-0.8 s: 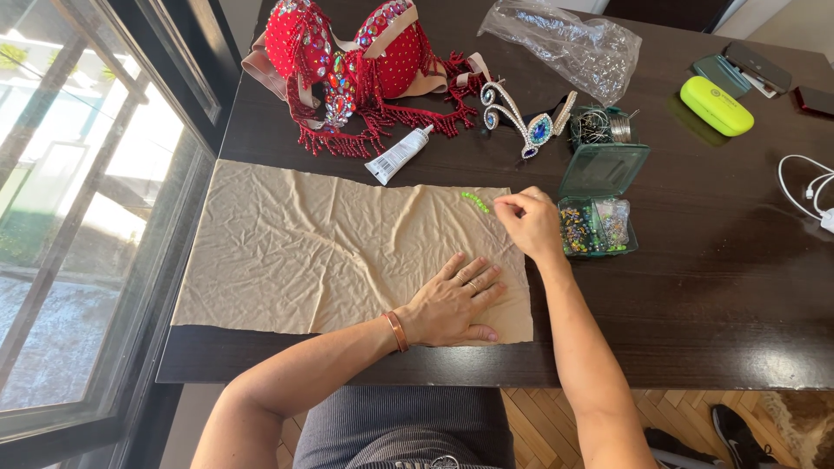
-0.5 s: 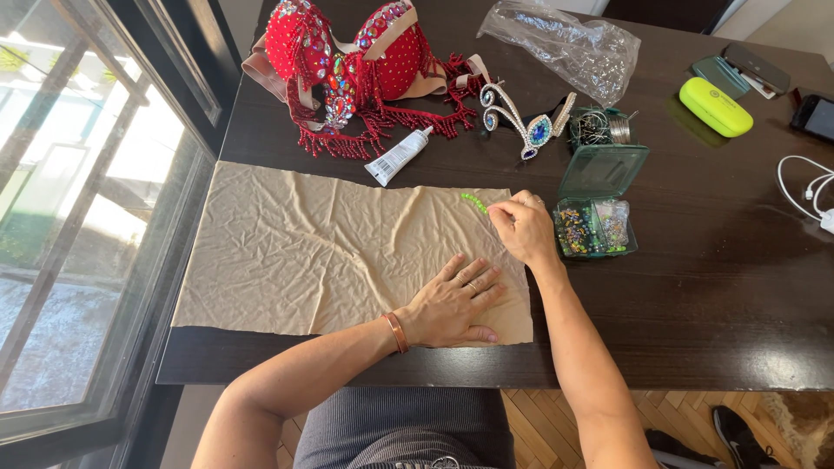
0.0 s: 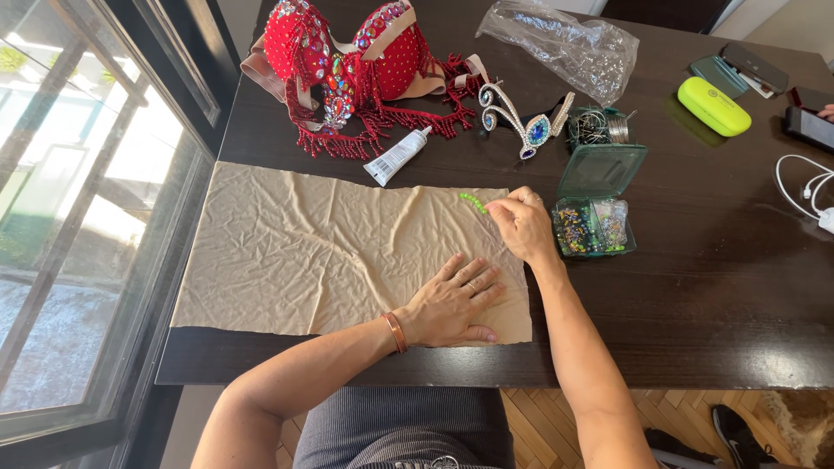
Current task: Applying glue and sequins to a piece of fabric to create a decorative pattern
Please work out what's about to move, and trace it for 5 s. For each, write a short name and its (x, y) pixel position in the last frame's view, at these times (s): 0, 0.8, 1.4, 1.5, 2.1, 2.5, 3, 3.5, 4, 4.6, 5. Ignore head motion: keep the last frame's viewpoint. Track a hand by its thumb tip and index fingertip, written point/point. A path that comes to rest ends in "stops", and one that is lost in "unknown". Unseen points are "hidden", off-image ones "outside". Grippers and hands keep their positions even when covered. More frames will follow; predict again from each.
left hand: (496, 345)/(500, 286) (497, 344)/(500, 286) (492, 260)/(470, 220) (496, 259)/(475, 213) (499, 262)/(478, 212) (499, 264)/(480, 211) (498, 258)/(472, 210) (471, 204)/(463, 200) (522, 412)/(525, 333) (508, 416)/(529, 340) (510, 412)/(530, 340)
right hand: (490, 205)/(489, 207) (491, 201)/(480, 203) (497, 190)/(485, 194) (496, 190)/(485, 196) (495, 191)/(487, 201) (497, 190)/(487, 202) (500, 190)/(489, 199) (647, 192)/(652, 191) (580, 243)/(585, 234) (580, 233)/(576, 225) (584, 235)/(585, 228)

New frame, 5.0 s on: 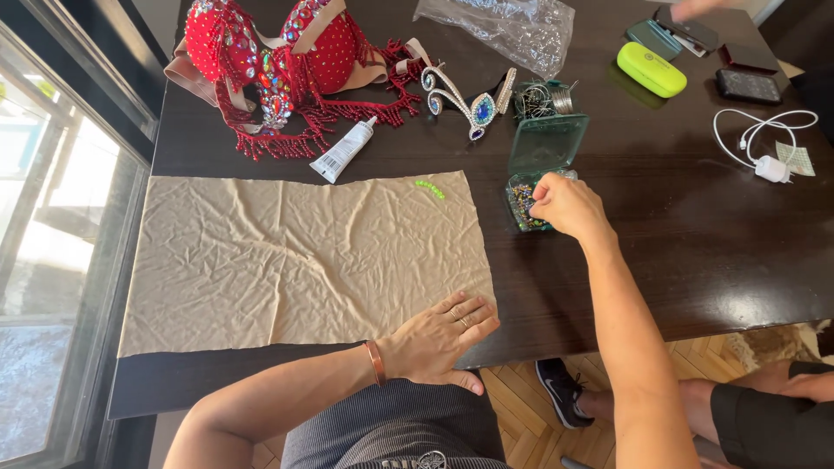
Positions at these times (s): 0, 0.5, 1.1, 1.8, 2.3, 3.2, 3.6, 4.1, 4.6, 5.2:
small green sequin: hidden hidden hidden (462, 192) (443, 197) (442, 198) (442, 201) (439, 193) (426, 184) (429, 180)
right hand: (538, 211)/(538, 203) (535, 207)/(531, 196) (529, 210)/(526, 196) (466, 198)/(470, 186) (446, 202)/(457, 194) (446, 202)/(453, 191) (454, 204)/(448, 199) (450, 196)/(444, 191) (441, 193)/(432, 185) (450, 190)/(437, 181)

